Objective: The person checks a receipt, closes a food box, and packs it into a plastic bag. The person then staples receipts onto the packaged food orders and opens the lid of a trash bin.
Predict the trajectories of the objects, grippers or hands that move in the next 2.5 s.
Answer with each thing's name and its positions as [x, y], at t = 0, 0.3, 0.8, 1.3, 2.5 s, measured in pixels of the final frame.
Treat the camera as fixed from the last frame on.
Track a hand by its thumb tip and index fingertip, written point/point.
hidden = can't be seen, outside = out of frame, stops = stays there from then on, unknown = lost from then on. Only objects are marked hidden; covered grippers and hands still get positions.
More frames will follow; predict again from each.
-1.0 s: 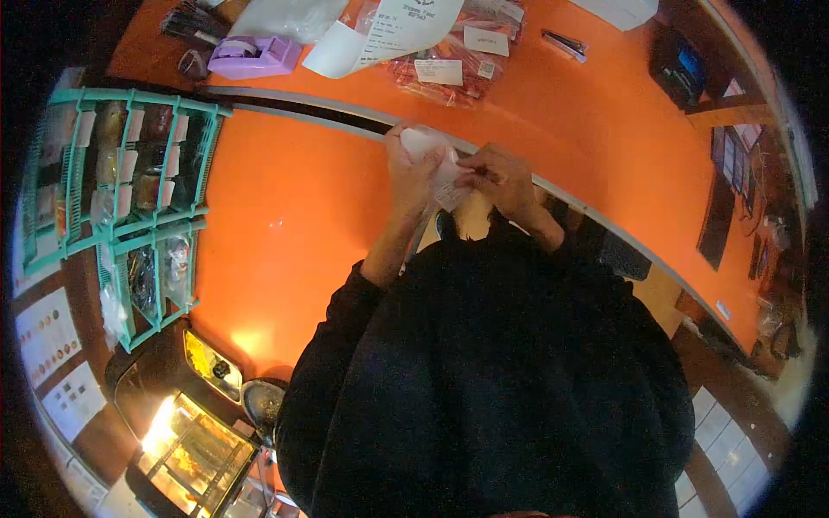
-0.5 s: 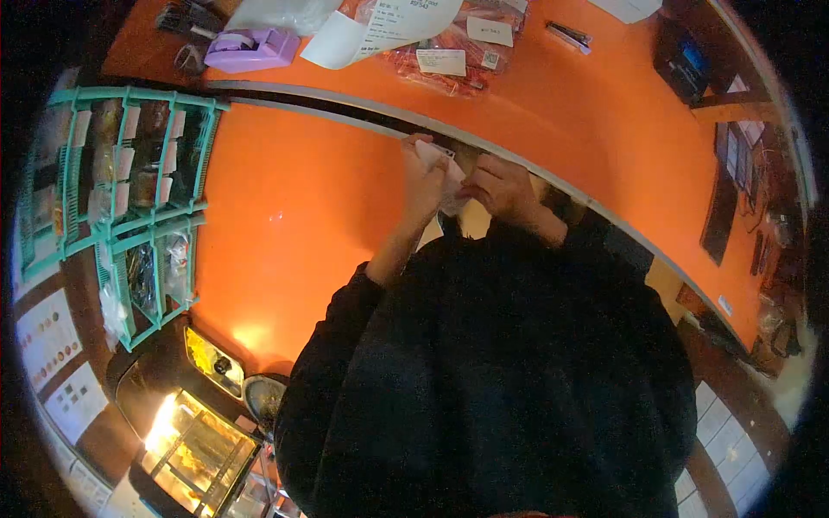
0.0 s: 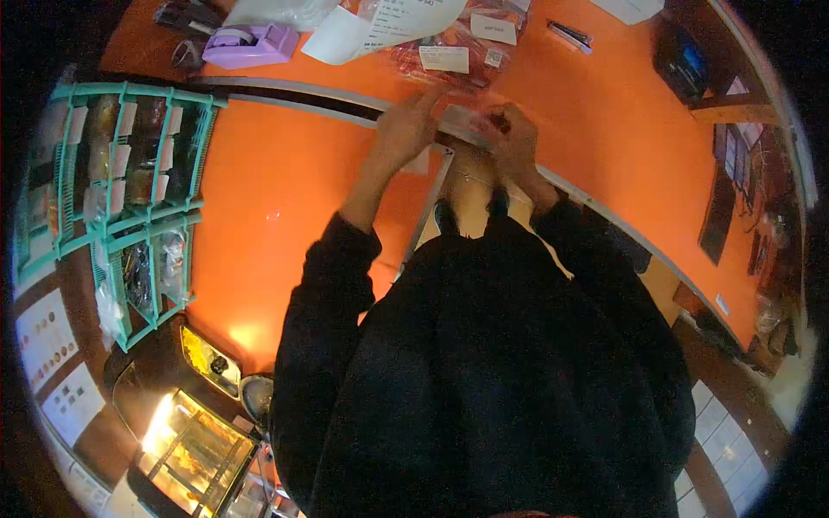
small white paper: [417, 162] [425, 155] [436, 144] [545, 293] hidden
small clear plastic bag: [465, 126] [447, 93] [462, 85] [485, 120] hidden
left hand: [425, 115]/[435, 86] [413, 119]/[416, 84] [439, 107]/[425, 69] [559, 272]/[566, 275] [567, 505]/[559, 502]
right hand: [475, 122]/[485, 120] [462, 91]/[471, 87] [491, 86]/[500, 88] [555, 289]/[568, 276] [543, 506]/[541, 502]

